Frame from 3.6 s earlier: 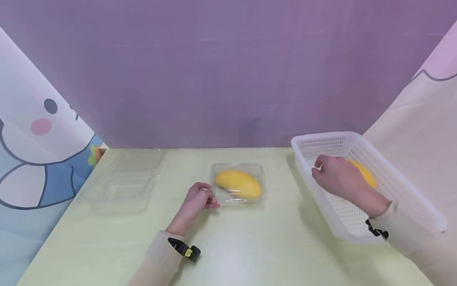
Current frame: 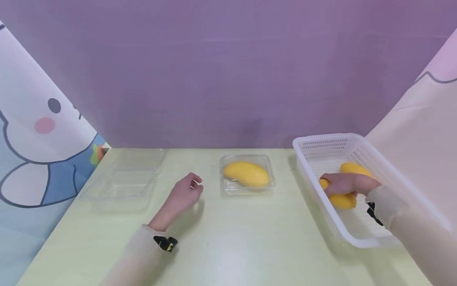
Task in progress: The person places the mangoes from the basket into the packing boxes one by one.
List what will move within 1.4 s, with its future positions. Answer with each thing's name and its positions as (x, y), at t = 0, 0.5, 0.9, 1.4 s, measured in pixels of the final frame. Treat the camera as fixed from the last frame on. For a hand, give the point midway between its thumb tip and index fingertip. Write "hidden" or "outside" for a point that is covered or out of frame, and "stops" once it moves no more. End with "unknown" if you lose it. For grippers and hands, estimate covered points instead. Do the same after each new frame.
yellow mango: (338, 195) (338, 193) (338, 188) (338, 179)
left hand: (199, 184) (173, 176) (149, 172) (118, 168)
right hand: (318, 191) (318, 189) (320, 184) (321, 174)

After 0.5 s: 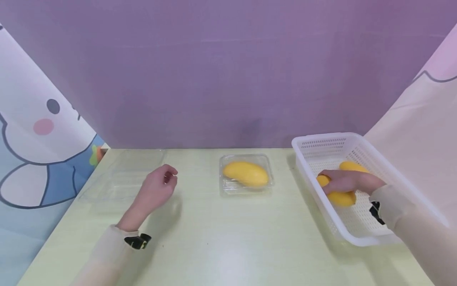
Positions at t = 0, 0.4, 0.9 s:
yellow mango: (337, 192) (337, 187) (337, 178)
left hand: (173, 176) (148, 173) (118, 168)
right hand: (317, 188) (319, 183) (320, 173)

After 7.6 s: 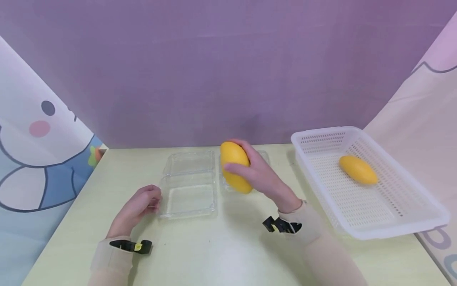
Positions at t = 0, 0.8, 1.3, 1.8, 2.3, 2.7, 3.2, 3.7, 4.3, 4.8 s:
yellow mango: (236, 167) (209, 171) (199, 177) (192, 185) (188, 191) (187, 195) (184, 197) (182, 197) stops
right hand: (224, 153) (196, 159) (186, 166) (179, 176) (175, 187) (175, 194) (175, 196) (176, 196) (172, 192) (176, 199)

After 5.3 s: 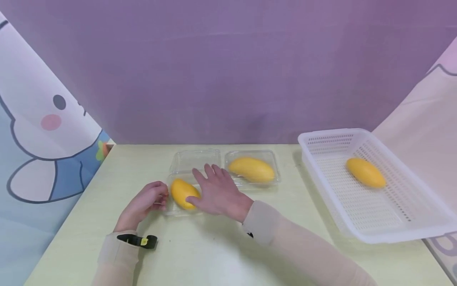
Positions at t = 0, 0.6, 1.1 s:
right hand: (189, 184) (212, 165) (238, 148)

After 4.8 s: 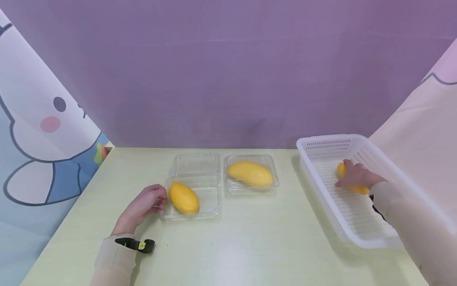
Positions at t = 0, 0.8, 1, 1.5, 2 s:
yellow mango: (353, 179) (345, 176) (344, 172) (342, 165) hidden
right hand: (341, 173) (335, 172) (335, 167) (331, 159) unknown

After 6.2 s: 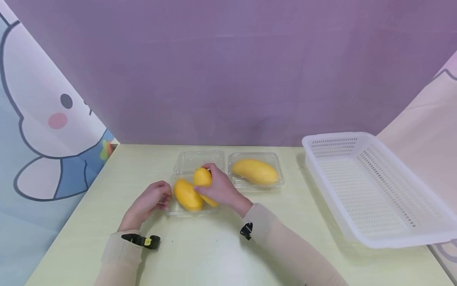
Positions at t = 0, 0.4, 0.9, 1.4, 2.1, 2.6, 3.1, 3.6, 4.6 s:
right hand: (196, 178) (198, 181) (201, 183) (201, 181) (206, 168) (208, 165) (213, 158) (215, 151) (217, 146)

